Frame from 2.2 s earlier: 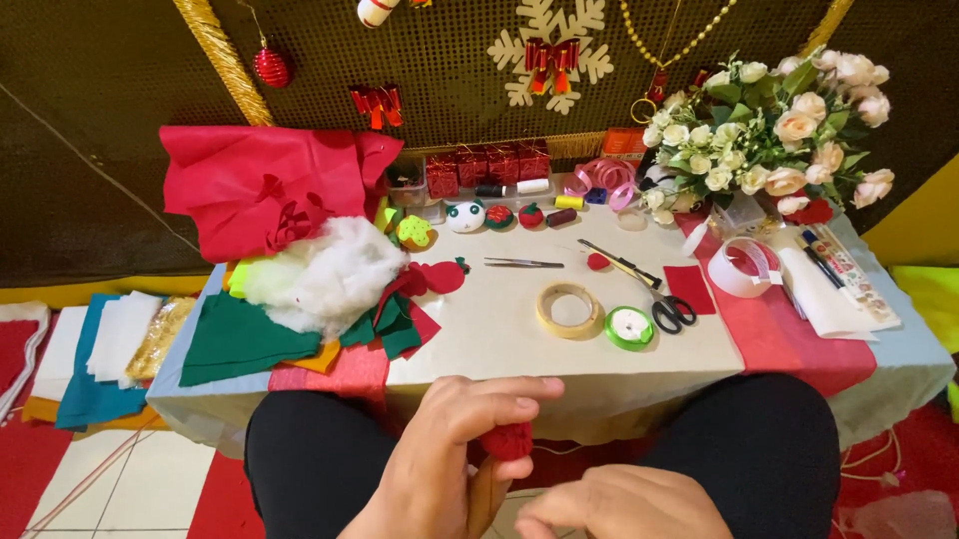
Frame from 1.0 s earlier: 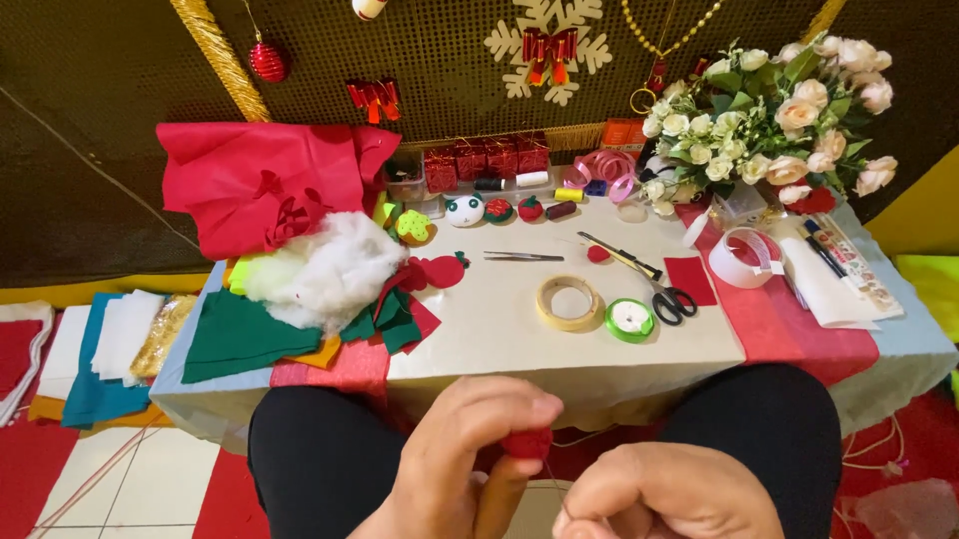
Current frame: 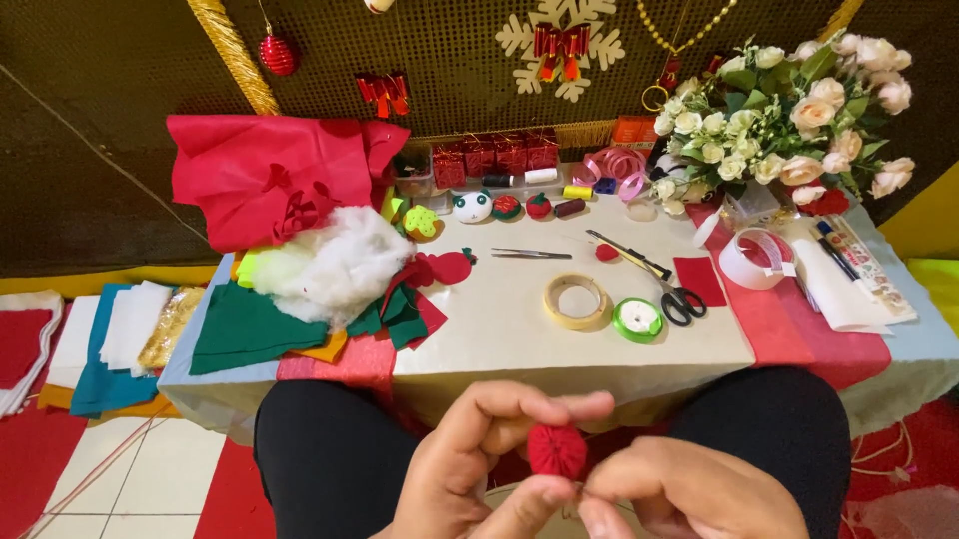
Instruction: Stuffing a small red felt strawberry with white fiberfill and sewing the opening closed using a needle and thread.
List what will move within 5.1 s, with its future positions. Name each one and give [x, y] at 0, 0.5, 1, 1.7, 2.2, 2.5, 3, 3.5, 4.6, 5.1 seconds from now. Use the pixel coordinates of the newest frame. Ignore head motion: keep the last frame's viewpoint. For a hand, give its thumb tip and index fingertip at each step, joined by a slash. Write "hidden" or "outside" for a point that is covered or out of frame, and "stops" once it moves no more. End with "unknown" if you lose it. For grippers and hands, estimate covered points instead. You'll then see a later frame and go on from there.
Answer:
small red felt strawberry: [556, 451] [552, 461] [545, 467] [544, 459] [550, 458] [552, 464] [535, 464] [539, 469] [566, 473] [595, 482]
sewing needle with red thread: hidden hidden hidden [577, 468] [576, 471] [569, 469] [565, 478] [561, 485] hidden [597, 467]
left hand: [566, 482]/[558, 417] [562, 468]/[561, 445] [555, 468]/[551, 450] [546, 462]/[551, 439] [547, 466]/[553, 436] [548, 465]/[556, 440] [547, 467]/[544, 449] [546, 477]/[546, 450] [572, 499]/[570, 432] [595, 505]/[558, 424]
right hand: [582, 508]/[613, 533] outside unknown

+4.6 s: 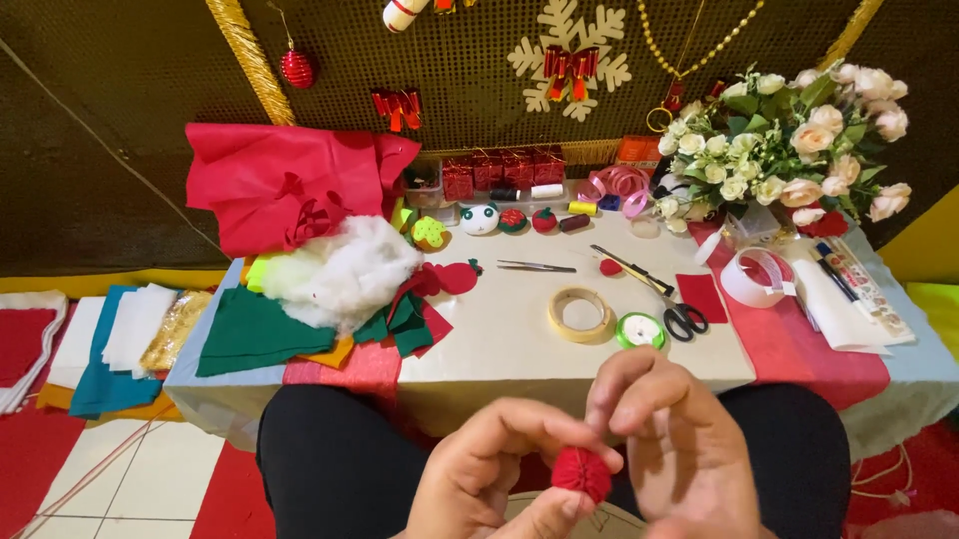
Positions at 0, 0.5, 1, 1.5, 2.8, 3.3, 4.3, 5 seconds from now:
small red felt strawberry: [581, 473] [608, 484] [617, 513] [621, 520] outside [610, 530] outside outside
sewing needle with red thread: hidden [612, 469] hidden hidden hidden [615, 512] hidden hidden
left hand: [588, 498]/[585, 434] [608, 506]/[572, 427] [610, 525]/[588, 446] [611, 534]/[596, 451] [601, 537]/[596, 467] [607, 531]/[590, 470] outside/[574, 473] [599, 538]/[575, 474]
right hand: [630, 487]/[611, 433] [613, 441]/[611, 453] [712, 311]/[691, 328] [834, 222]/[819, 235] [638, 520]/[593, 515] outside outside unknown

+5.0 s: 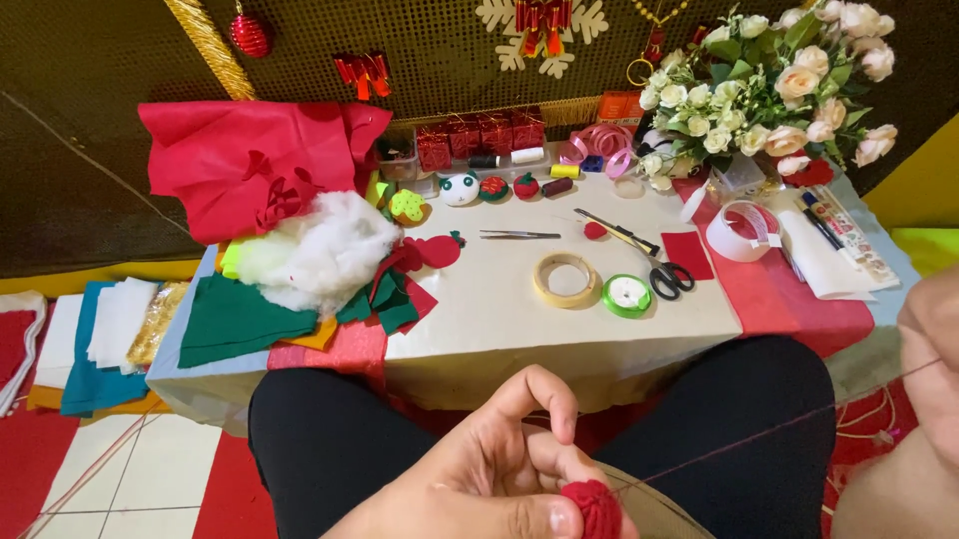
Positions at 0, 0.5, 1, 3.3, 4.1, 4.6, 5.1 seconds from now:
small red felt strawberry: [592, 511] [580, 517] [576, 516] [555, 418] [568, 465] [491, 407] [520, 395]
sewing needle with red thread: hidden [600, 456] [594, 487] hidden hidden hidden hidden
left hand: [578, 508]/[556, 444] [563, 512]/[551, 448] [557, 511]/[549, 449] [546, 422]/[538, 376] [575, 476]/[576, 443] [515, 413]/[509, 404] [534, 407]/[537, 405]

